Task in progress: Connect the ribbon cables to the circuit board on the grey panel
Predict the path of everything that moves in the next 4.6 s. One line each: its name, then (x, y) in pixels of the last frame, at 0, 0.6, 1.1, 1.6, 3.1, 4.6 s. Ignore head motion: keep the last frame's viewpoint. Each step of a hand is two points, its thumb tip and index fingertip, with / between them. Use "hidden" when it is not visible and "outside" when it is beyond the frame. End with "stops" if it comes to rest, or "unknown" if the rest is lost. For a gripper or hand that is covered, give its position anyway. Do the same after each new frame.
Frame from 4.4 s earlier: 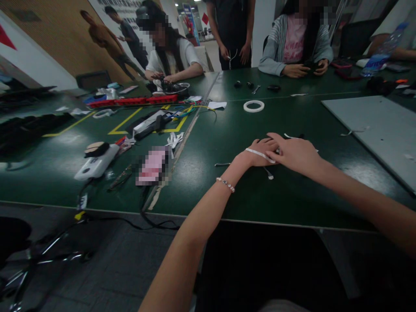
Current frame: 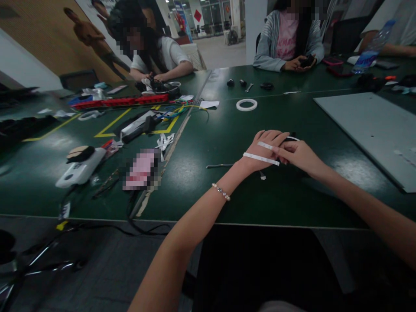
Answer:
circuit board in black frame: (286, 155) (286, 155) (293, 152) (294, 150) (289, 136) (283, 146)
grey panel: (377, 132) (377, 132) (380, 133) (356, 131) (295, 154) (285, 156)
flat white strip: (261, 159) (259, 157) (256, 153) (252, 151) (242, 145) (245, 151)
flat white strip: (268, 146) (268, 150) (265, 145) (260, 142) (252, 135) (252, 144)
flat white strip: (292, 139) (292, 139) (296, 138) (295, 136) (292, 127) (288, 136)
left hand: (279, 151)/(288, 136) (281, 162)/(281, 138) (281, 162)/(277, 134) (278, 160)/(278, 130) (272, 155)/(267, 132) (272, 164)/(268, 130)
right hand: (274, 152)/(278, 159) (341, 126)/(352, 125) (342, 131)/(346, 130) (319, 135)/(319, 128) (298, 188)/(280, 175) (290, 133)/(278, 133)

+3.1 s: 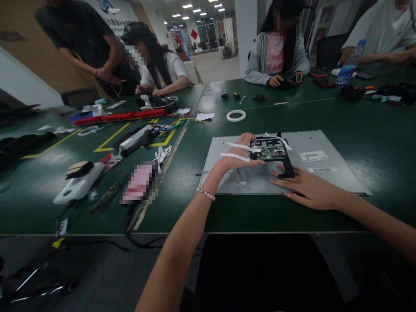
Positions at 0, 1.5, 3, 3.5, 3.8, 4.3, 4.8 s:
circuit board in black frame: (270, 150) (269, 157) (269, 160) (268, 159) stops
grey panel: (283, 163) (275, 166) stops
flat white strip: (235, 156) (239, 161) (241, 161) (241, 161) (241, 161) (252, 166) (252, 167)
flat white strip: (244, 146) (245, 154) (248, 155) (249, 154) (249, 155) (262, 156) (282, 161)
flat white strip: (278, 139) (278, 146) stops
left hand: (264, 164)/(258, 143) (265, 173)/(260, 141) (265, 173)/(262, 140) (264, 173)/(262, 140) (264, 174)/(261, 141) (281, 169)/(277, 131) (269, 162)/(278, 138)
right hand: (289, 196)/(272, 183) (280, 143)/(269, 142) (292, 168)/(284, 153) (294, 170)/(284, 156) (299, 170)/(288, 159) (279, 156)/(275, 156) (295, 160)/(293, 160)

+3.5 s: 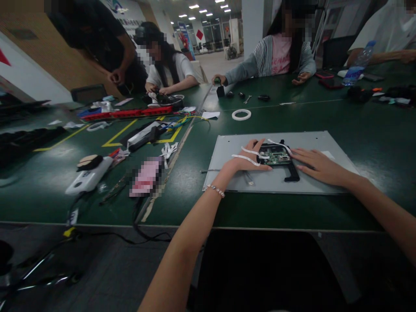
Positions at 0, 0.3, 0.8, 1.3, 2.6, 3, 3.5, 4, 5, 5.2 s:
flat white strip: (246, 158) (246, 158) (258, 162) (258, 163) (270, 172) (269, 170) (263, 164) (268, 156) (250, 162) (250, 162)
flat white strip: (254, 152) (254, 152) (269, 153) (288, 158) (298, 168) (290, 167) (295, 168) (299, 169) stops
left hand: (269, 170)/(268, 138) (269, 171)/(267, 139) (287, 167)/(284, 129) (275, 159)/(284, 135) (285, 171)/(287, 172) (282, 172)/(281, 171) (284, 172)/(282, 173) (274, 158)/(273, 161) (247, 159)/(250, 159) (247, 159)/(250, 159)
right hand: (300, 168)/(289, 155) (304, 168)/(293, 158) (285, 153)/(281, 154) (301, 157)/(299, 158) (309, 161)/(305, 157) (300, 160)/(292, 156) (286, 177)/(277, 176) (293, 168)/(289, 168) (257, 168)/(253, 168) (256, 170)/(252, 168)

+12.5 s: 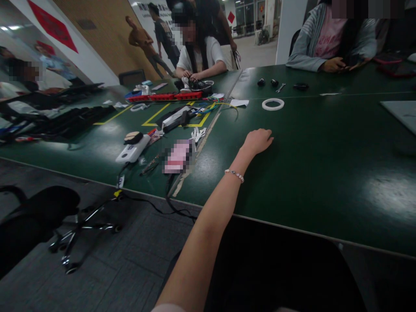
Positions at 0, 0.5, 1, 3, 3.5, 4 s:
left hand: (272, 138)/(269, 139) (272, 138)/(269, 139) (270, 128)/(269, 128) (303, 152)/(302, 145) stops

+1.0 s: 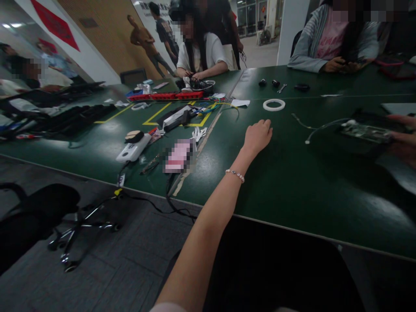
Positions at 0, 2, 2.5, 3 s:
left hand: (272, 129)/(270, 129) (305, 153)/(303, 146) stops

